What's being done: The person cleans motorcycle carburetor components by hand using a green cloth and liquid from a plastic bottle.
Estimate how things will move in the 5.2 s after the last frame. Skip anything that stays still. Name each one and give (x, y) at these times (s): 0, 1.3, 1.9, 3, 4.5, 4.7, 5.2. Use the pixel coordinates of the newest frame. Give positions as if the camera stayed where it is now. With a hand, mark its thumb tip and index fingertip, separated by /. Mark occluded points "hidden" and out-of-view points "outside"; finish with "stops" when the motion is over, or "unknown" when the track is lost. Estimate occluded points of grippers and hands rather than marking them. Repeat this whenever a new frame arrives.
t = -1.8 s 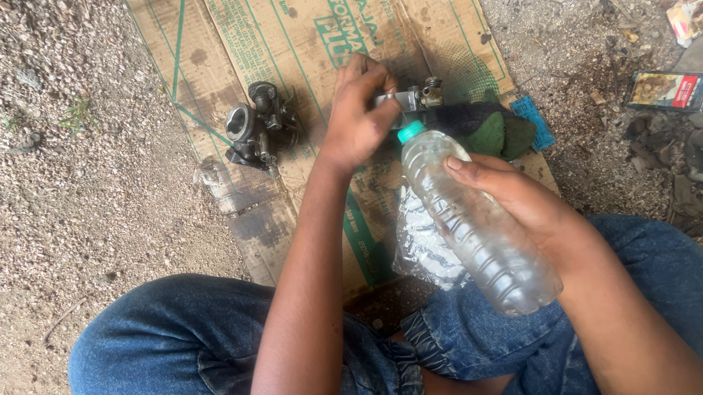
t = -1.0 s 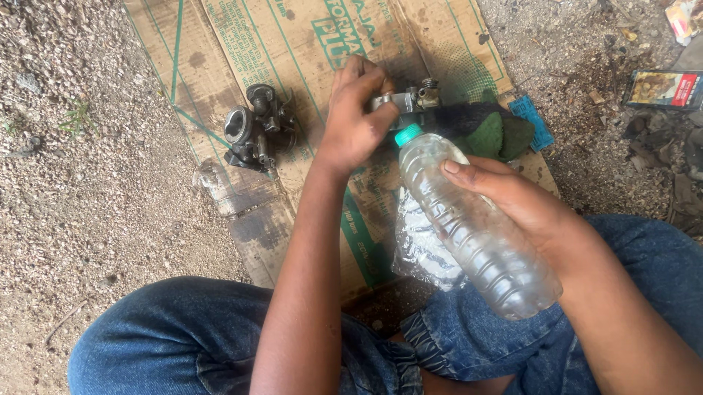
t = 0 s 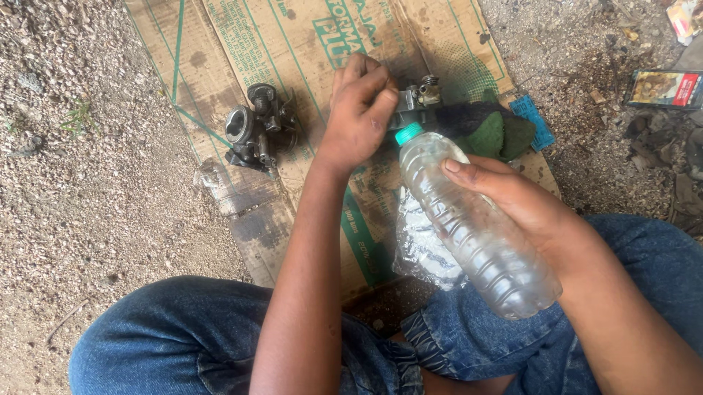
round silver metal housing: (404, 103) (405, 104) (401, 83) (409, 99) stops
left hand: (391, 94)/(388, 97) (388, 98)/(387, 95) (393, 91)/(385, 86) (398, 80)/(395, 81) (391, 104)/(406, 98) stops

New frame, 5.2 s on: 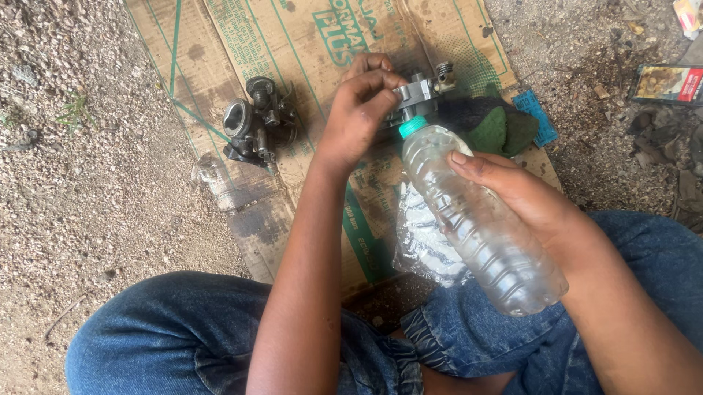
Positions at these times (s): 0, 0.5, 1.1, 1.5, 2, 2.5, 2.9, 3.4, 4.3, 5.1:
clear plastic bottle with green cap: (483, 217) (485, 216) (545, 137) (566, 104) (566, 108) (520, 157) (498, 192) (561, 156) (565, 141) (506, 177)
round silver metal housing: (412, 98) (413, 96) (409, 107) (378, 80) (382, 109) (387, 94) (392, 90) (451, 59) (411, 120) (404, 109)
left hand: (395, 97)/(405, 95) (400, 95)/(406, 94) (389, 94)/(398, 89) (364, 68)/(357, 62) (351, 77)/(371, 83) (344, 67)/(369, 74) (388, 76)/(361, 52) (426, 127)/(421, 71) (378, 160)/(371, 114) (351, 122)/(352, 99)
right hand: (454, 156)/(430, 168) (459, 153)/(433, 166) (561, 126)/(532, 102) (605, 85)/(575, 78) (604, 79)/(567, 76) (531, 118)/(490, 93) (483, 158)/(465, 128) (568, 106)/(540, 103) (581, 91)/(539, 93) (491, 137)/(468, 118)

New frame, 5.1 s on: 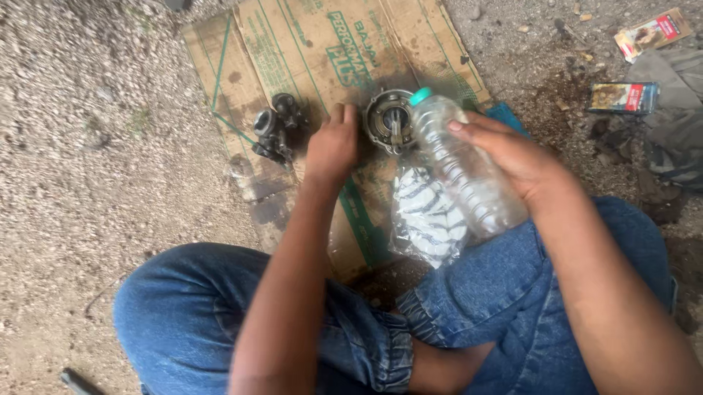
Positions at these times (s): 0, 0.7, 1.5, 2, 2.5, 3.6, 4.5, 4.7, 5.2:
clear plastic bottle with green cap: (468, 165) (490, 163) (458, 187) (456, 184) (451, 186) (455, 185) (489, 150) (480, 155) (479, 157)
round silver metal housing: (391, 121) (372, 91) (379, 95) (377, 96) (380, 97) (380, 94) (406, 80) (408, 85) (398, 90)
left hand: (348, 130)/(349, 112) (363, 111)/(365, 119) (373, 124)/(379, 121) (373, 124)/(372, 119) (374, 125)/(373, 116) (377, 118)/(379, 113) (393, 103)/(394, 102) (393, 90)/(388, 95) (391, 91)/(386, 95)
right hand: (452, 129)/(437, 120) (480, 131)/(458, 115) (430, 152)/(439, 139) (430, 149)/(423, 147) (431, 151)/(421, 148) (433, 149)/(421, 146) (466, 118)/(454, 113) (450, 126)/(444, 115) (454, 127)/(449, 116)

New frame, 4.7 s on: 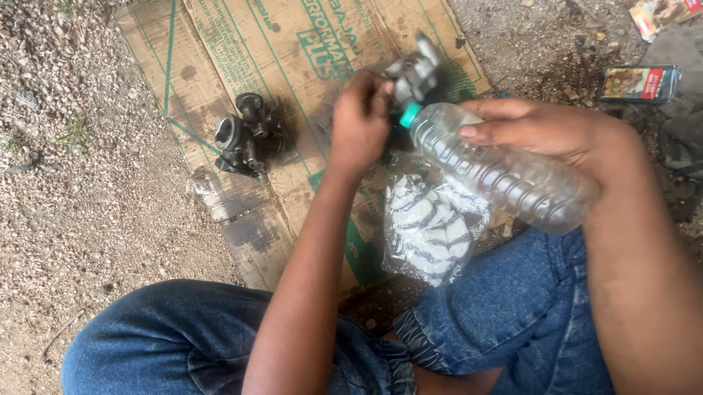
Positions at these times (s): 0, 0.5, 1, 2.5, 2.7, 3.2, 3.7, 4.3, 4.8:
clear plastic bottle with green cap: (500, 167) (497, 168) (514, 161) (521, 191) (522, 190) (477, 183) (447, 179) (433, 174) (434, 173)
round silver metal housing: (408, 78) (396, 86) (383, 87) (389, 82) (394, 81) (390, 80) (378, 76) stops
left hand: (389, 85)/(383, 91) (387, 88)/(381, 92) (393, 121)/(388, 92) (370, 83)/(375, 44) (370, 80)/(380, 48) (351, 79)/(396, 33) (342, 98)/(331, 91) (357, 93)/(338, 97) (362, 97)/(339, 95)
right hand: (464, 137)/(452, 114) (469, 136)/(458, 114) (483, 129)/(478, 100) (473, 160)/(480, 131) (478, 160)/(483, 129) (434, 158)/(432, 125) (410, 155)/(420, 126) (400, 151)/(402, 125) (402, 150)/(401, 119)

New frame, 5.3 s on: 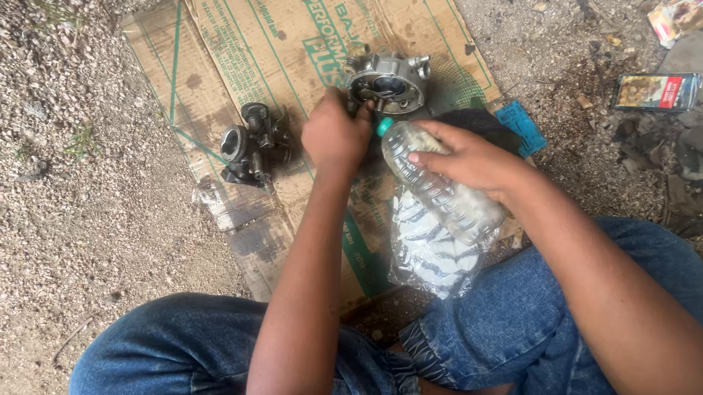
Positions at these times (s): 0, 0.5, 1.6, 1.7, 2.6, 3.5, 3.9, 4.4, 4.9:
clear plastic bottle with green cap: (444, 183) (424, 195) (425, 190) (424, 189) (440, 173) (658, 10) (643, 25) stops
round silver metal housing: (388, 84) (391, 82) (393, 76) (393, 77) (395, 71) (410, 86) (416, 75) (475, 71) (475, 70)
left hand: (371, 101)/(343, 100) (373, 101)/(347, 103) (378, 104)/(353, 117) (379, 103)/(352, 116) (377, 104)/(346, 58) (374, 93)/(377, 101) (389, 94)/(394, 89) (386, 105)/(375, 102) (317, 74)/(327, 62)
right hand: (411, 160)/(413, 129) (410, 162)/(410, 143) (416, 151)/(406, 144) (416, 151)/(408, 141) (430, 142)/(428, 113) (631, 30)/outside (605, 70)/(691, 25) (505, 66)/(516, 32) (508, 73)/(515, 45)

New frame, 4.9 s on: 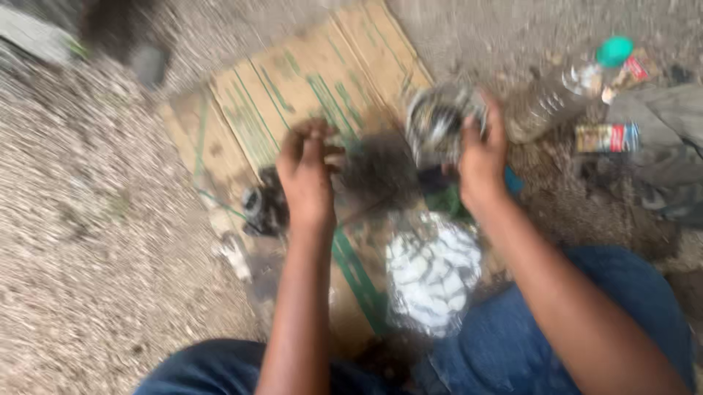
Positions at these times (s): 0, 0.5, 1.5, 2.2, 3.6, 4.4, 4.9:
round silver metal housing: (445, 124) (450, 128) (401, 144) (420, 118) (483, 38) (470, 26) (467, 49)
left hand: (315, 130)/(323, 121) (321, 133)/(330, 139) (382, 157)/(380, 148) (319, 133)/(337, 134) (369, 142)/(376, 147) (370, 149)/(379, 149) (373, 152)/(376, 149)
right hand: (472, 126)/(475, 105) (472, 122)/(471, 106) (418, 136)/(421, 111) (439, 121)/(449, 97) (482, 58)/(502, 24) (487, 67)/(486, 28) (481, 67)/(488, 23)

